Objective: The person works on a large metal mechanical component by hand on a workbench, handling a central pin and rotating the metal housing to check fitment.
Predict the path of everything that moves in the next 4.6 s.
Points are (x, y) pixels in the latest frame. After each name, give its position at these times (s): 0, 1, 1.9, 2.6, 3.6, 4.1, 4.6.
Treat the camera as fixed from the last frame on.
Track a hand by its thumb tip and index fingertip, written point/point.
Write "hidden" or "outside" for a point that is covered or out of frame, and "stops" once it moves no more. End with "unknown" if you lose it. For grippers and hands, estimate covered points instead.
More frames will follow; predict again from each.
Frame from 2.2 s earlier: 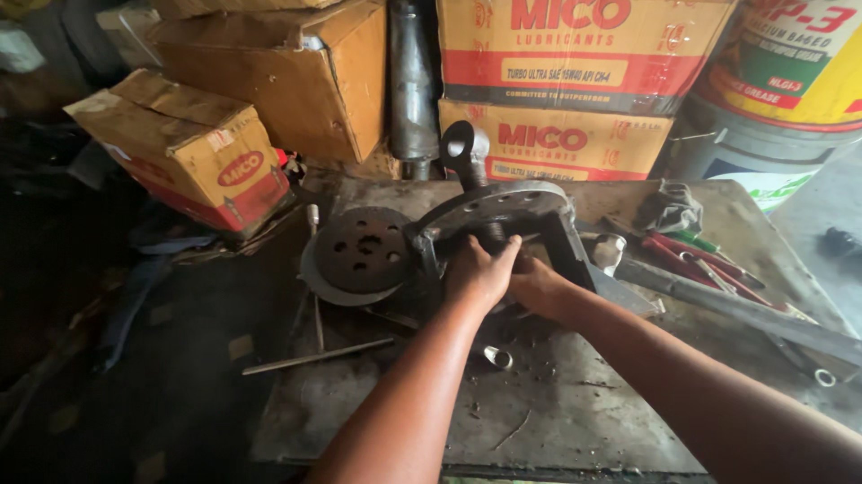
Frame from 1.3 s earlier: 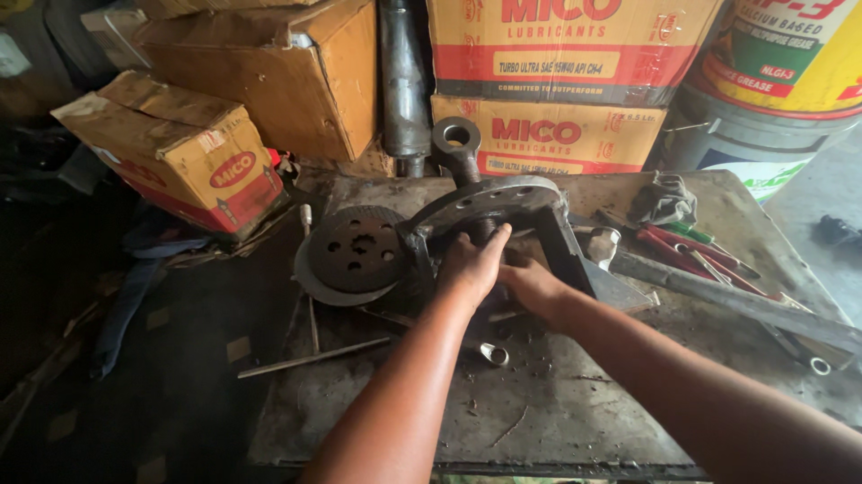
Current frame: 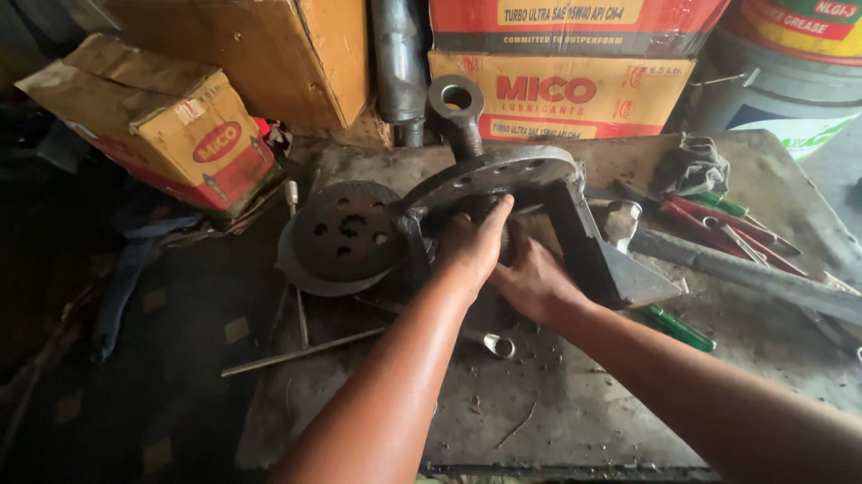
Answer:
left hand: (509, 200)/(481, 221) (508, 198)/(470, 206) (496, 192)/(468, 203) (493, 198)/(457, 209) (503, 201)/(468, 210) (505, 200)/(481, 213) (504, 204)/(477, 217)
right hand: (474, 261)/(490, 220) (491, 259)/(490, 238) (473, 254)/(471, 213) (475, 257)/(471, 253) (478, 258)/(497, 202) (483, 247)/(499, 205) (484, 261)/(510, 222)

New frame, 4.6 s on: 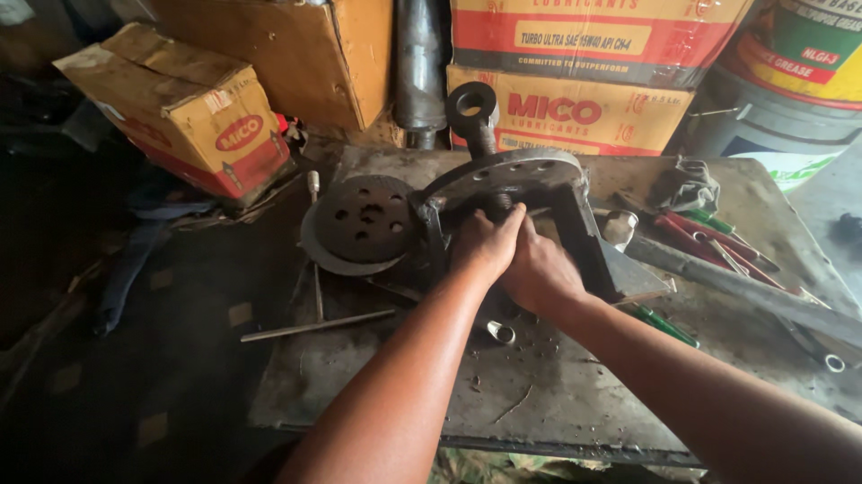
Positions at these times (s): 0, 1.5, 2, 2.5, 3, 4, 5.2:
right hand: (499, 261)/(525, 227) (490, 255)/(498, 239) (496, 255)/(525, 217) (500, 256)/(519, 227) (496, 254)/(505, 230) (498, 248)/(488, 245) (488, 259)/(487, 253)

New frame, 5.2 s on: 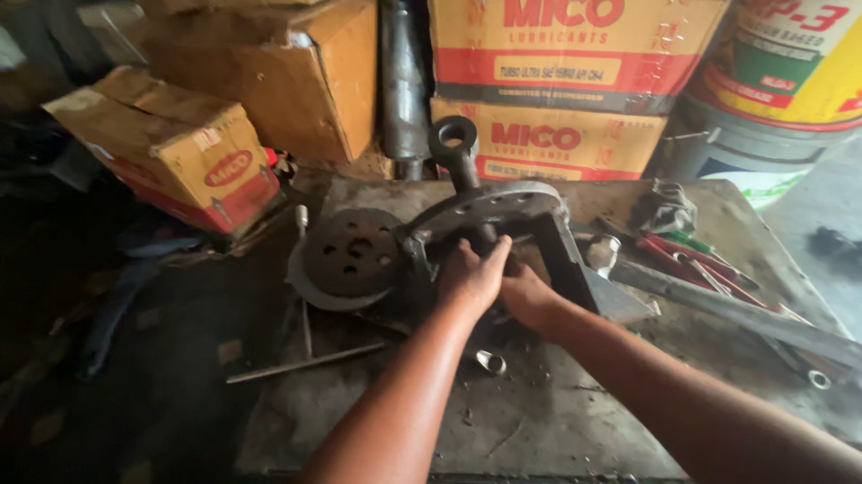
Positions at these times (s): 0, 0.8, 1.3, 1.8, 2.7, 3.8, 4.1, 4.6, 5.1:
right hand: (476, 288)/(474, 282) (485, 277)/(504, 246) (485, 282)/(500, 253) (487, 287)/(500, 250) (487, 287)/(500, 247) (483, 286)/(479, 289) (484, 286)/(478, 287) (481, 283)/(475, 278) (482, 286)/(471, 253)

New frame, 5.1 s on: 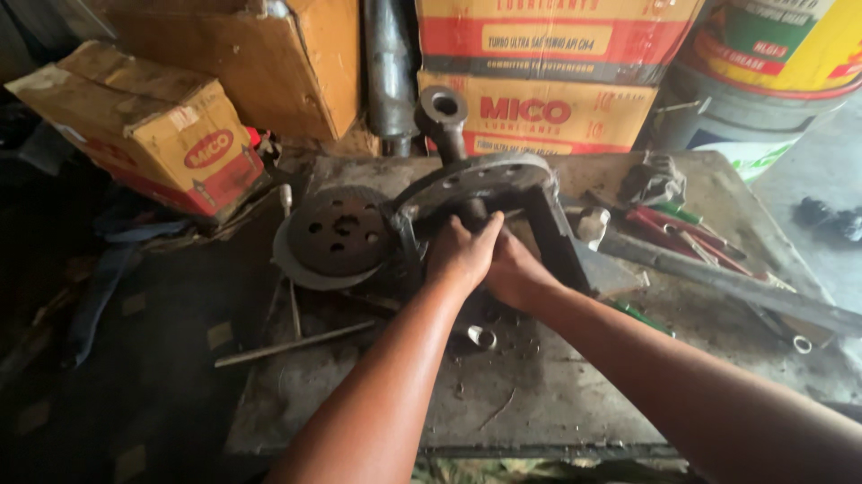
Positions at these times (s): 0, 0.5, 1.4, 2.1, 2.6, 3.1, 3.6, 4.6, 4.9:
right hand: (469, 260)/(458, 227) (463, 254)/(457, 239) (474, 262)/(484, 231) (472, 261)/(480, 236) (471, 266)/(484, 235) (472, 262)/(490, 232) (471, 263)/(483, 236) (467, 253)/(465, 227) (475, 259)/(499, 216)

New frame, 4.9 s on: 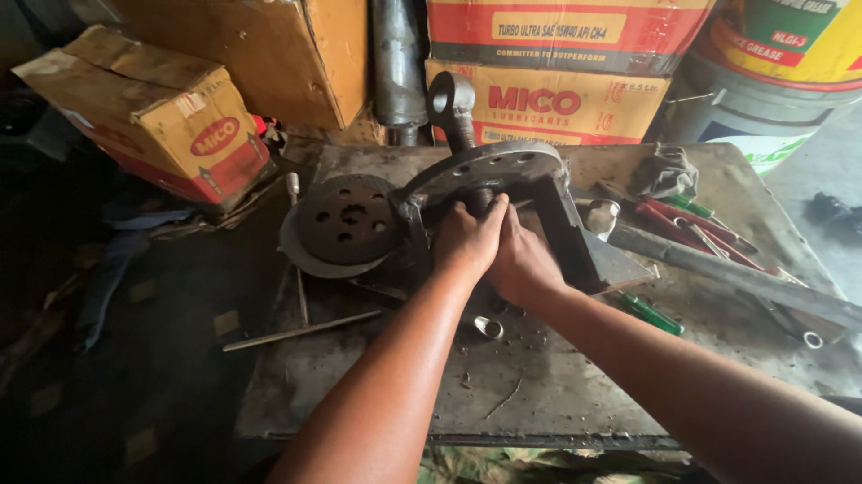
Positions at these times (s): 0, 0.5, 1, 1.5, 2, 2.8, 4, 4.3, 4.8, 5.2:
right hand: (481, 252)/(506, 209) (478, 247)/(498, 209) (475, 240)/(469, 236) (478, 242)/(472, 240) (479, 245)/(470, 250) (489, 247)/(505, 211) (484, 254)/(492, 210) (490, 225)/(482, 211) (486, 254)/(501, 216) (481, 235)/(472, 224)

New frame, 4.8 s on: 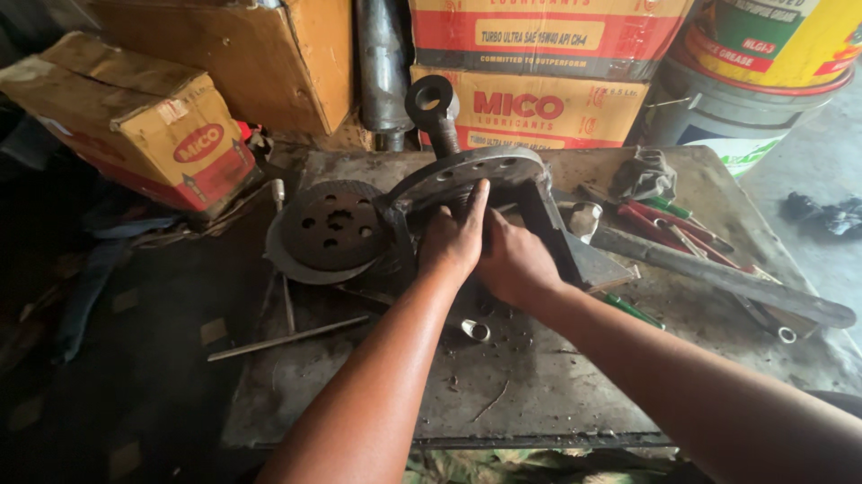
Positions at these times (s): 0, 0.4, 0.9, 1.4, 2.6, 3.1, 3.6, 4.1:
left hand: (486, 187)/(447, 209) (490, 189)/(464, 208) (490, 190)/(459, 204) (492, 192)/(449, 209) stops
right hand: (473, 256)/(488, 218) (467, 238)/(459, 227) (461, 251)/(454, 237) (462, 246)/(452, 240) (452, 233)/(455, 217) (457, 244)/(453, 221) (462, 237)/(455, 236) (461, 243)/(454, 243)

